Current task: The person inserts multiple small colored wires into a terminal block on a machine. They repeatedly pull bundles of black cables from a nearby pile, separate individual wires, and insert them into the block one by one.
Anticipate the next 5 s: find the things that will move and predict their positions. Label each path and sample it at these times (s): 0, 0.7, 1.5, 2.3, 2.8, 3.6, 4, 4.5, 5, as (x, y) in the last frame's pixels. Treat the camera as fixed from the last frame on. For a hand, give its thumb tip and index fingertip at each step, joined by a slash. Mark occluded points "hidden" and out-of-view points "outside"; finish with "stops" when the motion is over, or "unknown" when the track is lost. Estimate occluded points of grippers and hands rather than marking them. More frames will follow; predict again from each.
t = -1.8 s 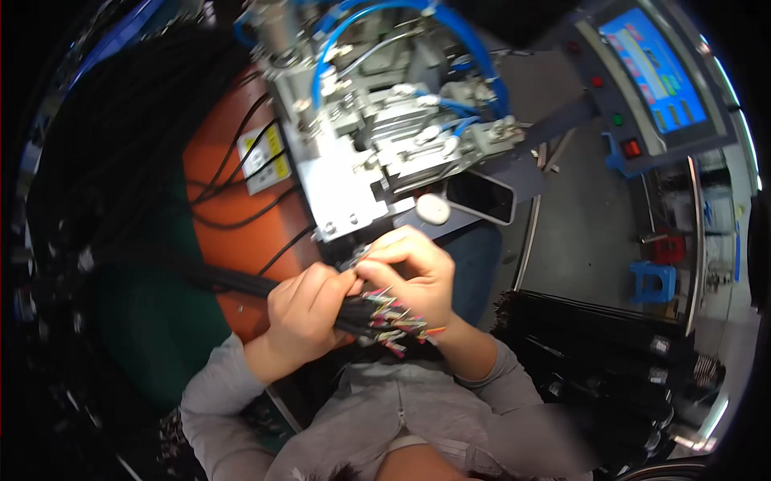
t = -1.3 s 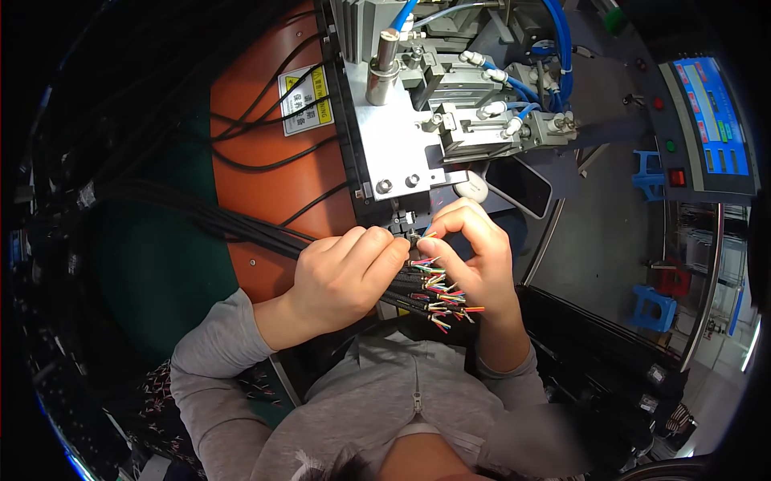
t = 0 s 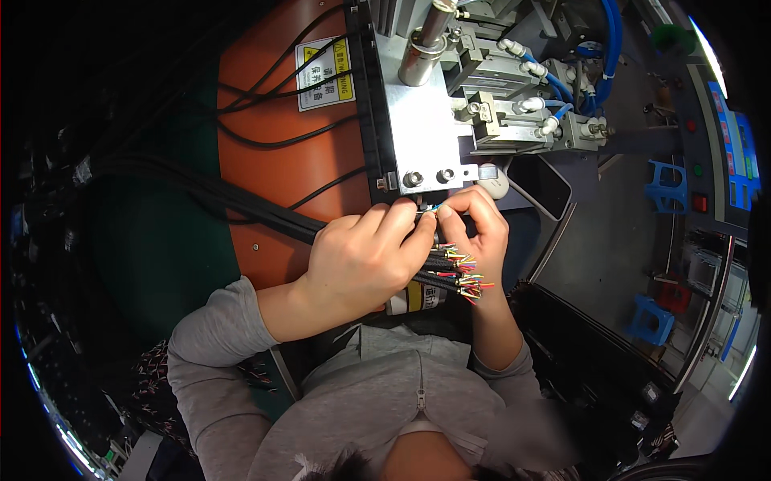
bundle of black cables with colored wire ends: (294, 225) (284, 213) (283, 213) (292, 222) (291, 223) (284, 215) stops
left hand: (403, 231)/(428, 212) (382, 236)/(394, 214) (414, 251)/(415, 227) (401, 243)/(434, 222) (395, 233)/(425, 210) (385, 233)/(390, 214) (402, 247)/(412, 221) (420, 248)/(425, 215) (410, 244)/(410, 233)
right hand: (441, 207)/(445, 212) (431, 252)/(424, 236) (427, 236)/(436, 220) (447, 213)/(451, 211) (440, 207)/(445, 210) (438, 223)/(443, 214) (432, 261)/(434, 240) (433, 255)/(473, 237) (429, 236)/(434, 226)

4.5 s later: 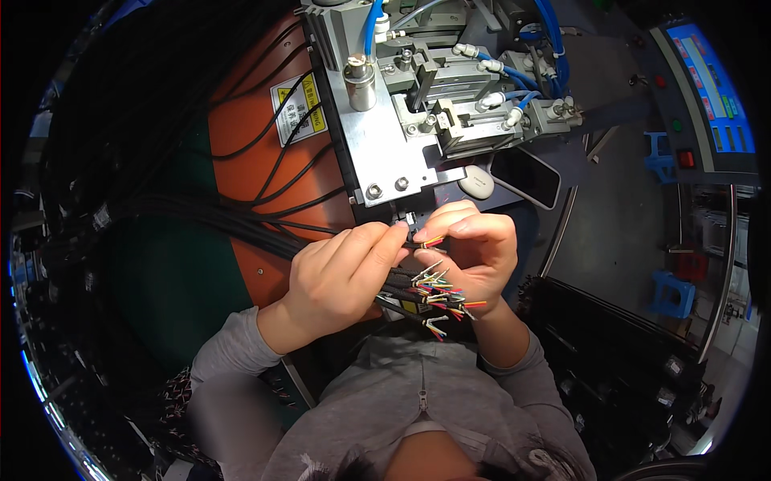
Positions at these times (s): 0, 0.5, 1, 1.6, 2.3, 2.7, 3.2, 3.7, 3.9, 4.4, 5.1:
left hand: (402, 255)/(400, 224) (392, 253)/(389, 242) (387, 253)/(391, 242) (394, 253)/(417, 232) (385, 242)/(411, 220) (388, 246)/(396, 223) (388, 247)/(401, 221) (389, 243)/(408, 222) (383, 242)/(405, 220) (372, 247)/(376, 232) (399, 252)/(395, 234)
right hand: (412, 259)/(444, 236) (409, 243)/(412, 233) (421, 233)/(433, 229) (431, 223)/(434, 221) (422, 215)/(429, 217) (421, 211)/(427, 208) (423, 212)/(428, 210) (420, 219)/(428, 212) (423, 217)/(430, 211) (418, 258)/(408, 237) (408, 236)/(417, 219)

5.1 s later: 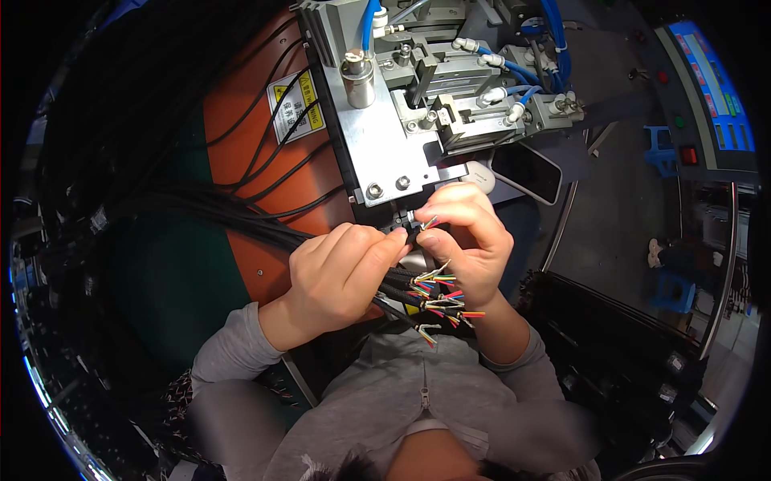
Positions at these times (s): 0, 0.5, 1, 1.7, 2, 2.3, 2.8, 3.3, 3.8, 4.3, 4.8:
bundle of black cables with colored wire ends: (276, 236) (280, 238) (286, 249) (288, 248) (287, 245) (281, 240) (278, 238) (272, 231) (279, 237) (282, 241) (289, 247)
left hand: (401, 251)/(396, 233) (388, 245)/(387, 235) (388, 265)/(417, 232) (387, 250)/(407, 220) (389, 244)/(405, 218) (385, 241)/(397, 218) (391, 246)/(393, 226) (406, 268)/(414, 231) (406, 256)/(398, 248) (392, 257)/(406, 231) (391, 250)/(418, 232)
right hand: (410, 235)/(419, 218) (413, 219)/(428, 220) (428, 223)/(433, 215) (424, 214)/(429, 213) (425, 214)/(425, 219) (418, 209)/(424, 204) (412, 272)/(416, 247) (425, 257)/(435, 238) (415, 241)/(421, 230) (434, 239)/(443, 232) (429, 224)/(437, 220)

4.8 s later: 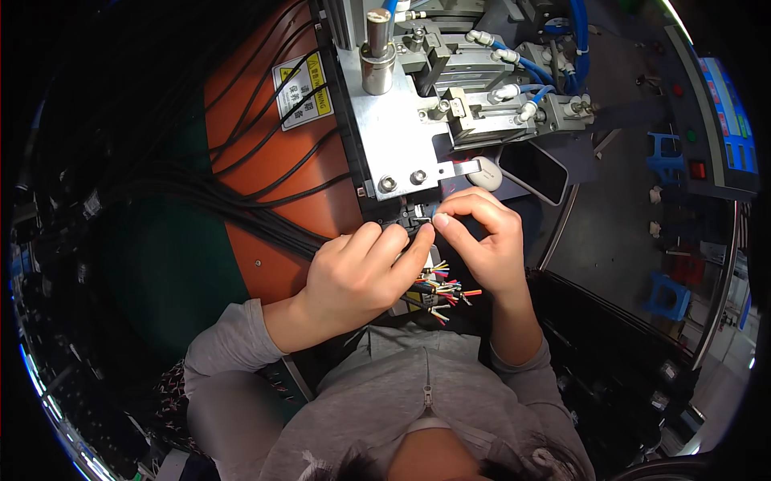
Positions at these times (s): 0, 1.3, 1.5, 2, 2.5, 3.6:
bundle of black cables with colored wire ends: (290, 237) (276, 230) (280, 227) (277, 226) (276, 227) (292, 239)
left hand: (396, 245)/(425, 228) (375, 239)/(382, 217) (401, 248)/(411, 215) (403, 247)/(400, 228) (406, 247)/(398, 232) (397, 239)/(421, 216)
right hand: (437, 219)/(444, 216) (422, 249)/(426, 226) (426, 259)/(433, 242) (409, 237)/(432, 213) (415, 235)/(421, 226) (432, 208)/(437, 208)

